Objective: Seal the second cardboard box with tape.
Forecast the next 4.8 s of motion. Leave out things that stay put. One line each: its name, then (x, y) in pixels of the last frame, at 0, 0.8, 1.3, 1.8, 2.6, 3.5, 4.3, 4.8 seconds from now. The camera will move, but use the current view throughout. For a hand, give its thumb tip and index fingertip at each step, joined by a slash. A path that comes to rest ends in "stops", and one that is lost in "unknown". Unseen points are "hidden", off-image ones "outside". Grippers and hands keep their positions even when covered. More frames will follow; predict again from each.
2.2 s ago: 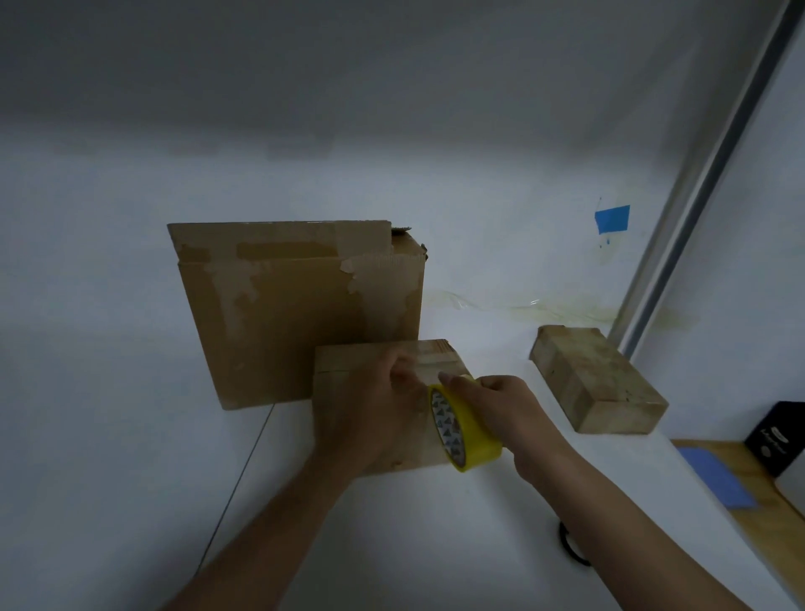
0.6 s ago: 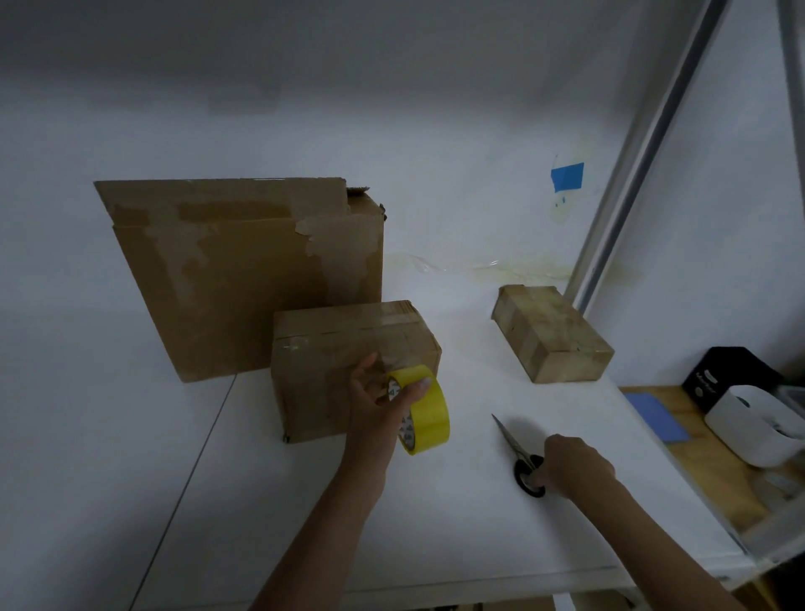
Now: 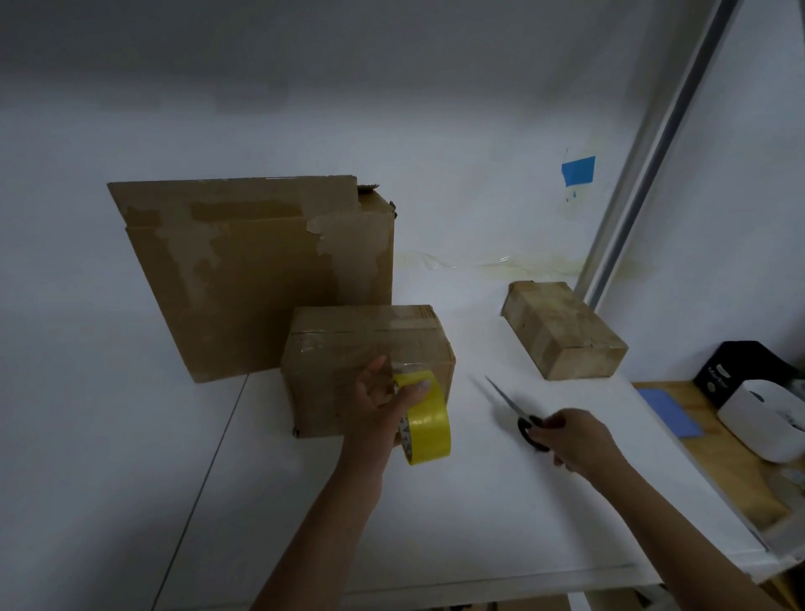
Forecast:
yellow tape roll: (423, 417) (423, 420) (423, 421) (402, 444) (285, 398) (276, 381) (318, 351) (380, 348)
black-handled scissors: (523, 416) (461, 372) (446, 369) (517, 349) (508, 441) hidden hidden (504, 418)
medium closed cardboard box: (365, 369) (365, 369) (365, 369) (365, 369) (365, 369) (377, 371) (373, 430) (364, 429)
left hand: (424, 385)/(390, 356) (424, 393)/(393, 357) (425, 393)/(391, 357) (424, 435)/(411, 378) (280, 371)/(280, 341) (259, 345)/(282, 341) (298, 303)/(300, 310) (324, 306)/(354, 319)
right hand: (527, 430)/(541, 443) (490, 390)/(491, 355) (475, 389)/(473, 368) (532, 367)/(535, 351) (506, 430)/(532, 416) (452, 333)/(446, 385) (397, 383)/(423, 324) (383, 383)/(393, 335)

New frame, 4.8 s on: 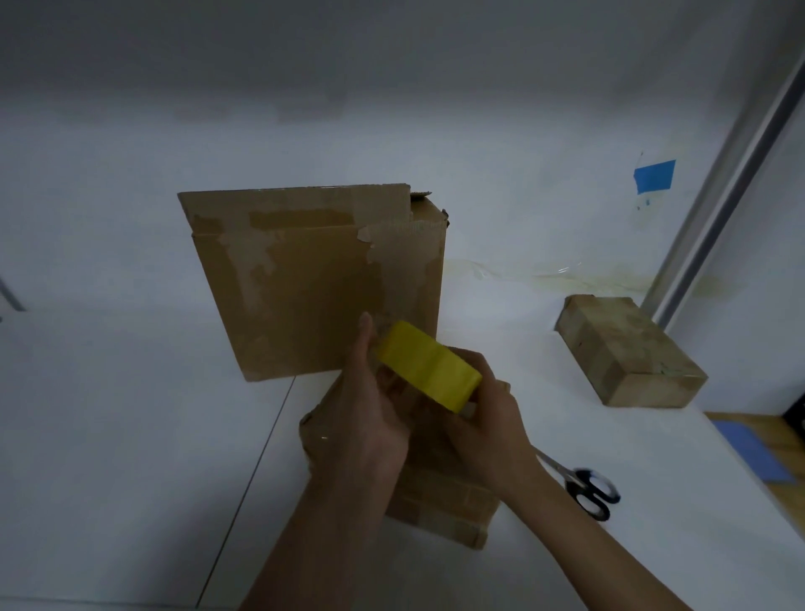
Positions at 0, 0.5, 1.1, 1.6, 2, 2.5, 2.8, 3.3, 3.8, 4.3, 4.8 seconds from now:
yellow tape roll: (428, 365) (432, 366) (467, 363) (514, 388) (516, 405) (514, 408) (514, 409) (517, 407) (528, 414) (566, 463) (556, 483)
left hand: (373, 320)/(402, 332) (393, 361)/(392, 364) (302, 330)/(297, 335) (298, 353)/(288, 356) (317, 363)/(305, 370) (331, 386)/(339, 399) (328, 411)/(340, 420) (351, 352)/(345, 345) (386, 376)/(356, 352) (380, 374)/(358, 351) (379, 373)/(357, 352)
right hand: (430, 403)/(442, 354) (436, 374)/(437, 360) (493, 367)/(496, 337) (549, 401)/(526, 355) (548, 403)/(520, 361) (539, 391)/(516, 360) (538, 390)/(518, 362) (541, 399)/(514, 354) (566, 400)/(525, 368) (577, 473)/(577, 437) (568, 492)/(566, 456)

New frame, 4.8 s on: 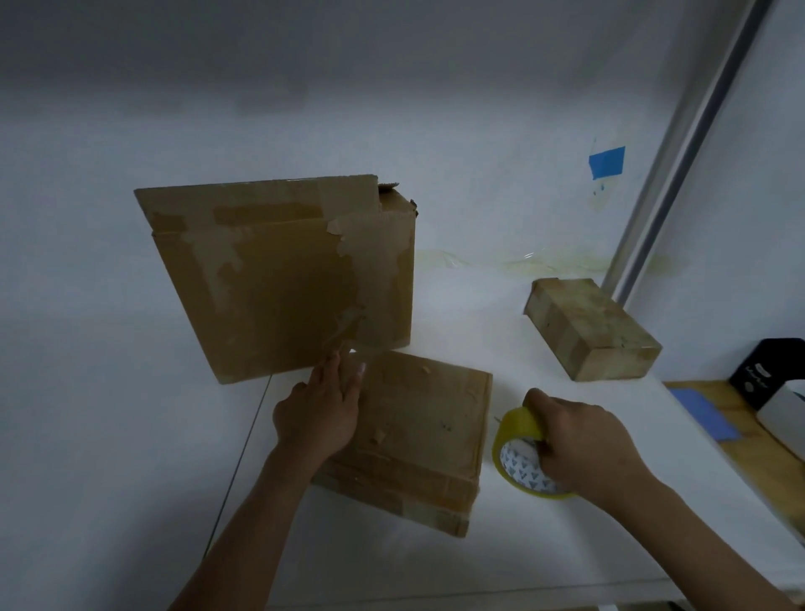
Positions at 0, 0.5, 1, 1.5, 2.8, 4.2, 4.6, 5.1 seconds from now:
yellow tape roll: (532, 455) (526, 461) (521, 457) (510, 365) (340, 257) (459, 369) (459, 395) (434, 416)
medium closed cardboard box: (394, 437) (394, 436) (393, 434) (413, 406) (352, 373) (354, 369) (357, 368) (360, 374)
left hand: (358, 364)/(334, 345) (326, 419)/(294, 410) (311, 414)/(303, 408) (303, 371)/(328, 378) (368, 339)/(321, 282) (369, 340)/(315, 279) (368, 347)/(315, 275) (357, 350)/(328, 288)
right hand: (543, 463)/(539, 428) (528, 450)/(542, 411) (514, 467)/(513, 433) (503, 401)/(500, 385) (332, 278)/(355, 283) (398, 312)/(437, 341) (405, 352)/(439, 363) (389, 366)/(424, 374)

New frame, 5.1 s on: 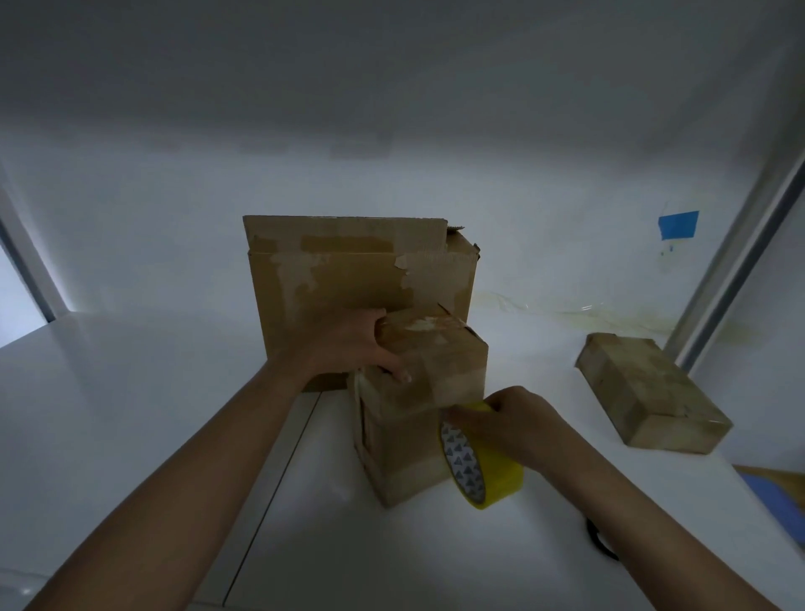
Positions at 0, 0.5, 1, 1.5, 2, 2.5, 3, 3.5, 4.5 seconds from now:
yellow tape roll: (481, 456) (451, 408) (438, 379) (435, 357) (428, 359) (434, 366) (441, 406) (456, 431) (464, 516)
medium closed cardboard box: (419, 403) (429, 416) (426, 408) (424, 432) (424, 433) (428, 434) (421, 436) (424, 435) (428, 432)
left hand: (413, 379)/(390, 317) (405, 339)/(405, 313) (399, 379)/(377, 361) (403, 390)/(397, 387) (435, 474)/(400, 381) (433, 467)/(400, 385) (432, 478)/(398, 380) (437, 473)/(397, 384) (428, 463)/(399, 380)
right hand: (442, 399)/(473, 412) (430, 364)/(453, 387) (429, 368)/(429, 391) (422, 374)/(428, 376) (418, 371)/(433, 389) (430, 351)/(444, 391) (431, 388)/(436, 410) (450, 379)/(469, 433) (445, 453)/(444, 482)

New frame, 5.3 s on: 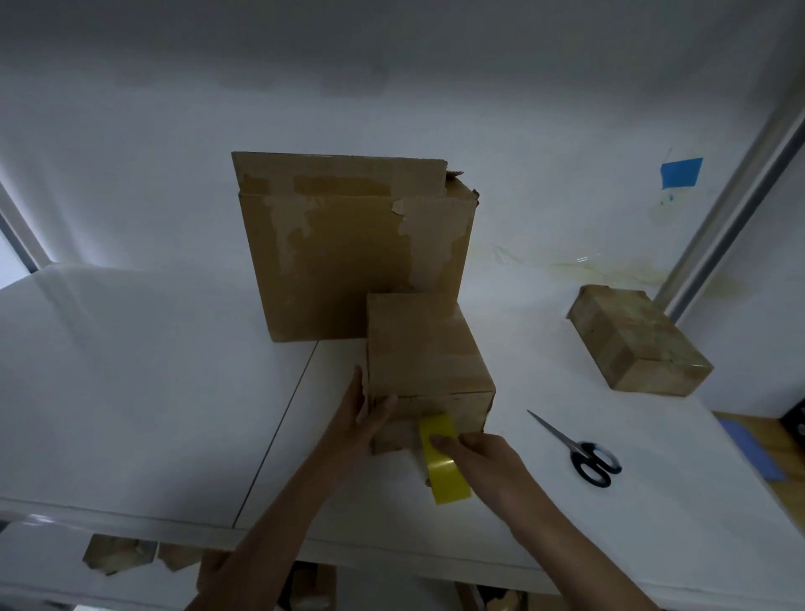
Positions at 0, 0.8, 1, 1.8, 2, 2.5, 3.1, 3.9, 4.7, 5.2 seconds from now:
yellow tape roll: (444, 457) (459, 422) (466, 382) (473, 257) (465, 251) (470, 292) (470, 294) (464, 340) (471, 344) (463, 344)
black-handled scissors: (575, 447) (575, 447) (575, 447) (575, 447) (575, 447) (575, 447) (575, 447) (579, 447) (599, 353) (530, 270)
medium closed cardboard box: (426, 372) (433, 364) (439, 367) (447, 336) (445, 335) (432, 338) (446, 335) stops
left hand: (397, 399)/(368, 359) (387, 356)/(383, 350) (386, 319)/(384, 355) (472, 327)/(424, 251) (471, 327)/(422, 249) (435, 301)/(407, 243) (433, 227)/(418, 245) (489, 301)/(460, 271) (506, 322)/(450, 267) (486, 324)/(443, 265)
right hand: (433, 431)/(459, 468) (444, 385)/(496, 342) (473, 364)/(502, 333) (479, 265)/(470, 279) (467, 253)/(464, 268) (472, 230)/(467, 247) (470, 226)/(459, 271) (608, 455)/(621, 448) (608, 371)/(620, 377) (540, 315)/(555, 265)

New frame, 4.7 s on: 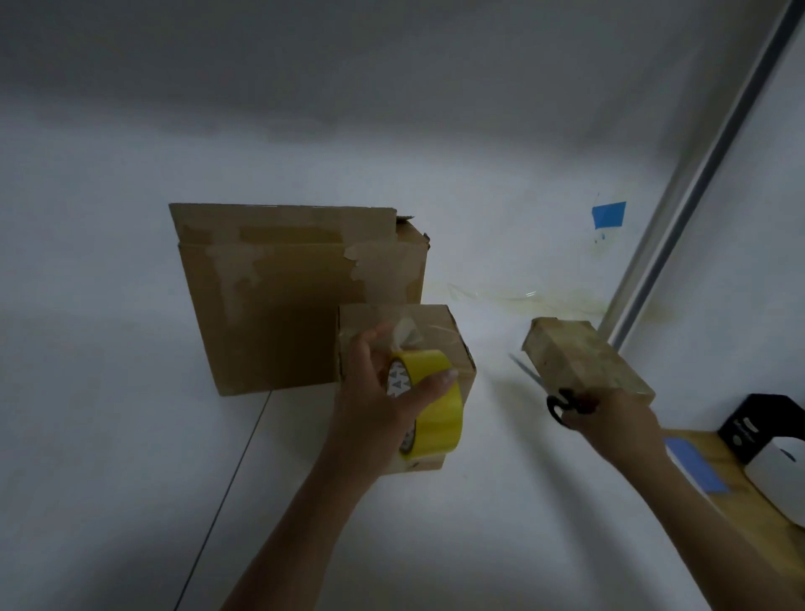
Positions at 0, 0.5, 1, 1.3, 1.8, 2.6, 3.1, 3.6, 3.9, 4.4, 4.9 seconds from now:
yellow tape roll: (424, 403) (416, 404) (416, 411) (414, 407) (370, 433) (409, 338) (477, 493) (509, 553) (513, 569) outside outside
black-handled scissors: (551, 393) (478, 320) (447, 341) (446, 347) (447, 364) (529, 420) (539, 473) (521, 455) stops
left hand: (456, 381)/(401, 321) (437, 385)/(394, 319) (435, 391)/(422, 352) (439, 372)/(426, 347) (390, 373)/(418, 361) (406, 283)/(412, 295) (508, 452)/(495, 420) (537, 522)/(518, 465) (547, 537)/(514, 461) (559, 585)/(535, 545) outside
right hand: (561, 410)/(573, 415) (492, 362)/(504, 310) (480, 363)/(473, 323) (481, 362)/(477, 333) (482, 385)/(477, 359) (533, 430)/(550, 448) (539, 481)/(568, 493) (501, 458)/(493, 476) (497, 485)/(494, 483) (499, 559)/(499, 554) (494, 590)/(498, 583)

